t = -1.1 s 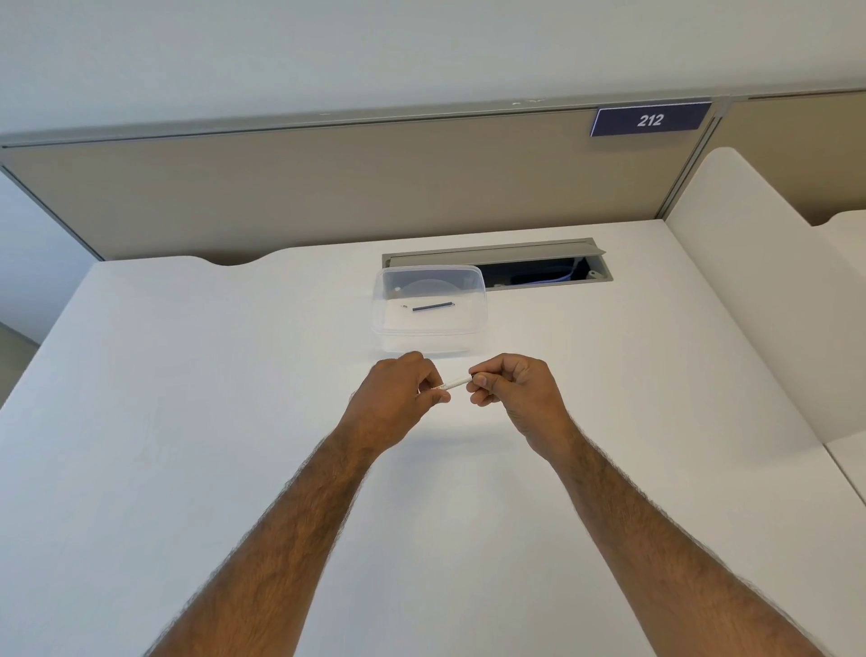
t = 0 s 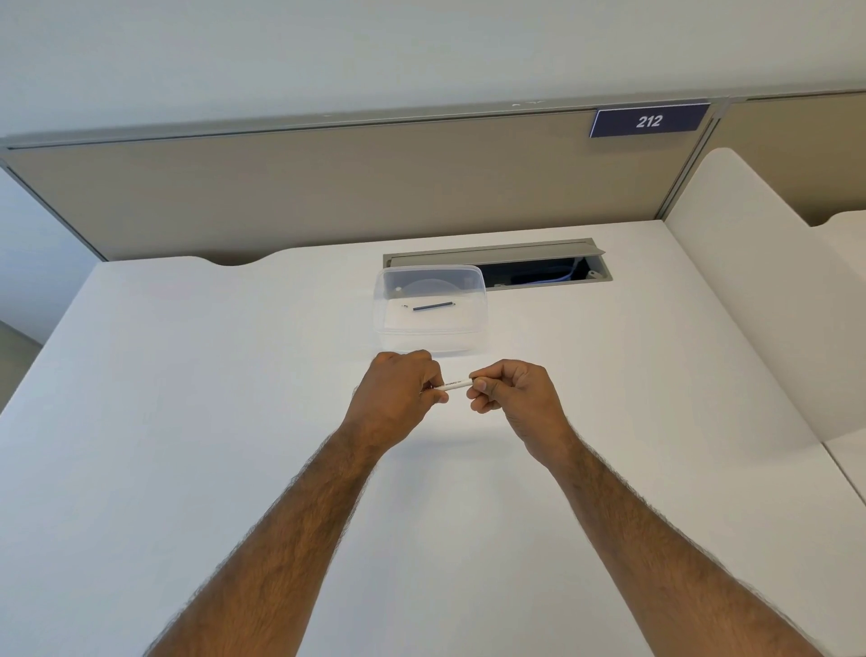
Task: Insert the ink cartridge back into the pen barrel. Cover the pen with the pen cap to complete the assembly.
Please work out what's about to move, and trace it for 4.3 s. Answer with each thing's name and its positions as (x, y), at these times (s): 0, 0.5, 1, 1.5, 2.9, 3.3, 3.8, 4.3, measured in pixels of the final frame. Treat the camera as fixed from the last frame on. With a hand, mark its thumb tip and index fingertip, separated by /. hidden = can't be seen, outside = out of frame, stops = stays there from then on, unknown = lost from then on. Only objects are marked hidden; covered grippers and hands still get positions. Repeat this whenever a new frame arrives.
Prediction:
white pen with black cap: (433, 387) (428, 388) (431, 406) (444, 393) (445, 426) stops
left hand: (446, 389)/(436, 394) (445, 390)/(438, 393) (453, 416)/(453, 411) (417, 395)/(418, 393) (432, 419)/(439, 423) (430, 419)/(436, 422) (435, 413)/(439, 420) (414, 415)/(415, 423)
right hand: (480, 384)/(472, 382) (481, 387)/(473, 386) (466, 419)/(467, 423) (468, 417)/(470, 422) (446, 419)/(448, 419) (452, 417)/(448, 417) (454, 413)/(451, 417) (470, 415)/(466, 421)

